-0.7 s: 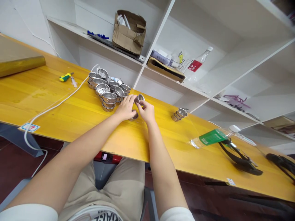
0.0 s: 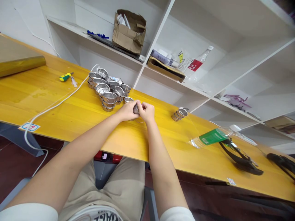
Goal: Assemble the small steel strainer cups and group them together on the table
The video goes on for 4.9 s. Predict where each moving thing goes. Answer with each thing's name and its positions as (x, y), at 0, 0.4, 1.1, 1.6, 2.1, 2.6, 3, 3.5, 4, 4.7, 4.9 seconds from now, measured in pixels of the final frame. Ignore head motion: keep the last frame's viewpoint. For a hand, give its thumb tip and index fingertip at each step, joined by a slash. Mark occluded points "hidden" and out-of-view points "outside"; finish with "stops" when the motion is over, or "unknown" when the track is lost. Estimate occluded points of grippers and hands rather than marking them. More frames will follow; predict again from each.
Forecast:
small steel strainer cup: (129, 100) (129, 100) (129, 100) (129, 100) (129, 100) (129, 100) (129, 100) (129, 100) (129, 100) (133, 100) (138, 105)
left hand: (139, 114)/(141, 106) (142, 115)/(142, 106) (140, 113)/(137, 103) (136, 117)/(140, 109) (136, 119)/(139, 112) (136, 119)/(137, 115) (137, 119)/(138, 114) (139, 107)/(137, 105) (135, 118)/(136, 108) (134, 116)/(136, 111) (133, 114)/(135, 109)
right hand: (138, 102)/(142, 111) (138, 101)/(146, 110) (154, 99)/(151, 107) (146, 110)/(143, 111) (144, 111)/(142, 112) (143, 113)/(142, 116) (142, 115)/(142, 120) (143, 118)/(144, 119) (140, 116)/(139, 117) (132, 109)/(129, 106) (136, 108)/(135, 108)

